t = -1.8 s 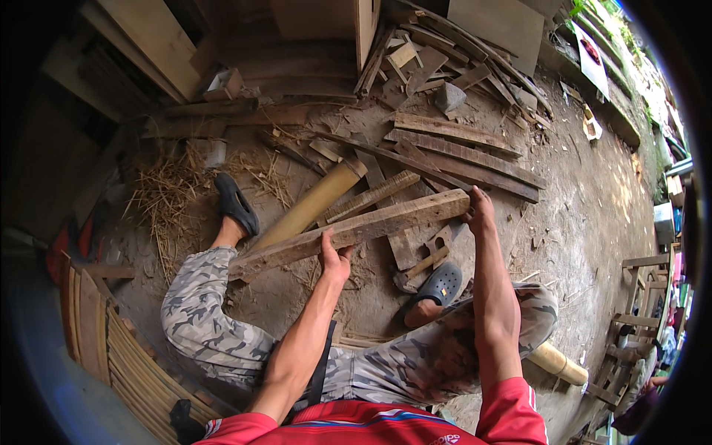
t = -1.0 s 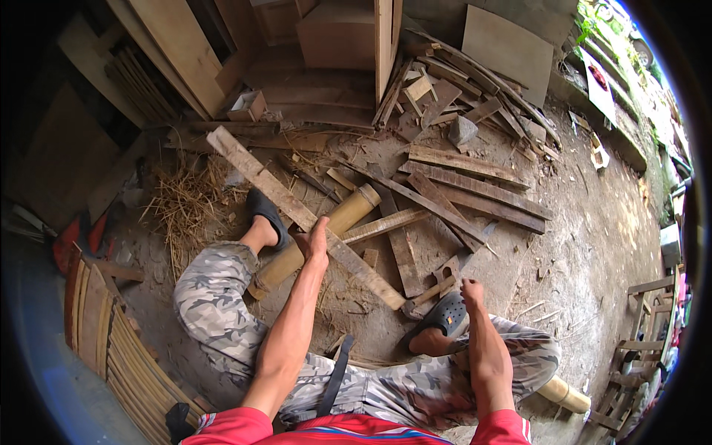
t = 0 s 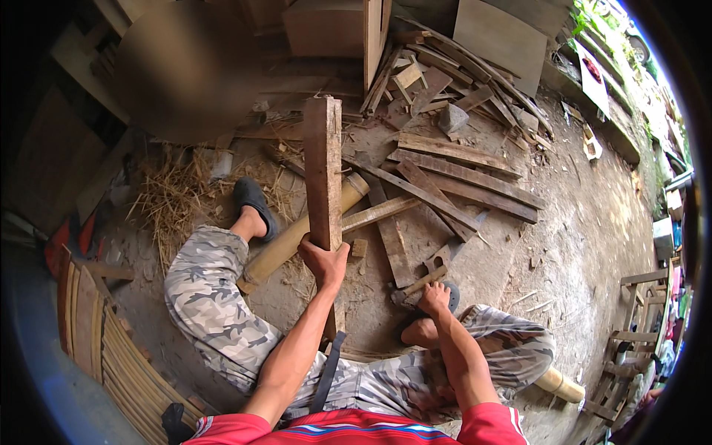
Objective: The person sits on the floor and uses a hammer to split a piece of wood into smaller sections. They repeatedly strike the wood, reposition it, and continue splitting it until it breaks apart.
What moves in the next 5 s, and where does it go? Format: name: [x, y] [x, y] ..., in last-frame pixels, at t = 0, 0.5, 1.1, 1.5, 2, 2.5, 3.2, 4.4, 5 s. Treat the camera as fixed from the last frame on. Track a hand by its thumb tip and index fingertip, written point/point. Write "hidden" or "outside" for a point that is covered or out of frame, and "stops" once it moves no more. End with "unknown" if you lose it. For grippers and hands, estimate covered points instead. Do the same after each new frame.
thick wooden plank: [326, 219] [341, 221] [358, 225] [373, 201] [351, 270] [347, 273] [364, 270] stops
claw hammer with wooden handle: [421, 284] [421, 284] [420, 290] [411, 295] [429, 300] [450, 281] [462, 278] [452, 287] [460, 276]
thin gray wooden slat: [412, 189] [412, 189] [412, 189] [412, 189] [412, 189] [412, 189] [424, 186] [415, 190] [374, 257]
left hand: [342, 244]/[311, 237] [354, 249]/[328, 236] [349, 225]/[350, 220] [368, 198]/[367, 197] [361, 267]/[352, 261] [363, 276]/[359, 256] [377, 196]/[384, 179] [399, 205]/[396, 186] [365, 259]/[356, 245]
right hand: [424, 298]/[426, 289] [428, 286]/[430, 278] [427, 284]/[427, 278] [420, 297]/[420, 296] [448, 308]/[449, 298] [465, 292]/[470, 293] [469, 294]/[471, 286] [461, 299]/[460, 297] [470, 286]/[471, 281]

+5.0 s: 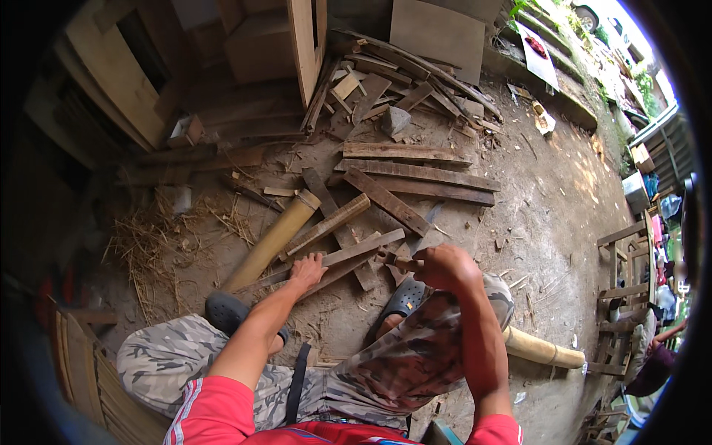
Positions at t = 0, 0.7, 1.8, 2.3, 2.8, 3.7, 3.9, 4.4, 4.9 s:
claw hammer with wooden handle: [409, 265] [407, 280] [364, 253] [350, 235] [343, 237] stops
thin gray wooden slat: [327, 261] [336, 265] [333, 268] stops
left hand: [327, 267]/[317, 256] [330, 277]/[322, 264] [338, 283]/[328, 262] [335, 289]/[328, 267] [336, 289]/[332, 268] [337, 289]/[331, 267] [333, 287]/[325, 265] [338, 290]/[331, 269] [333, 285]/[331, 269]
right hand: [423, 273]/[425, 268] [417, 290]/[418, 281] [365, 242]/[377, 239] [329, 212]/[337, 219] [323, 222]/[331, 227] [313, 221]/[328, 224] [312, 212]/[323, 212] [313, 219]/[326, 224] [312, 217]/[325, 224]

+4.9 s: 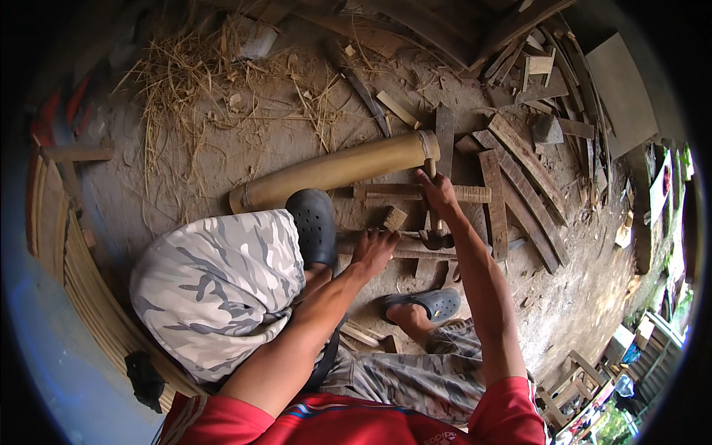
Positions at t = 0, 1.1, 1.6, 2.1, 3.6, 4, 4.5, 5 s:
claw hammer with wooden handle: [434, 208] [438, 232] [435, 222] [434, 222] [424, 263] [437, 236] [437, 264] [440, 273]
left hand: [388, 252]/[396, 234] [382, 249]/[397, 230] [395, 242]/[395, 221] [446, 135]/[465, 143] [474, 222]/[494, 209] [402, 223]/[401, 196] [388, 264]/[376, 232] [391, 261]/[376, 229]
right hand: [418, 171]/[423, 184] [434, 214]/[438, 215] [430, 198]/[431, 204] [424, 216]/[425, 218] [415, 252]/[420, 256] [424, 231]/[428, 231] [424, 262]/[428, 268] [430, 268]/[432, 274]

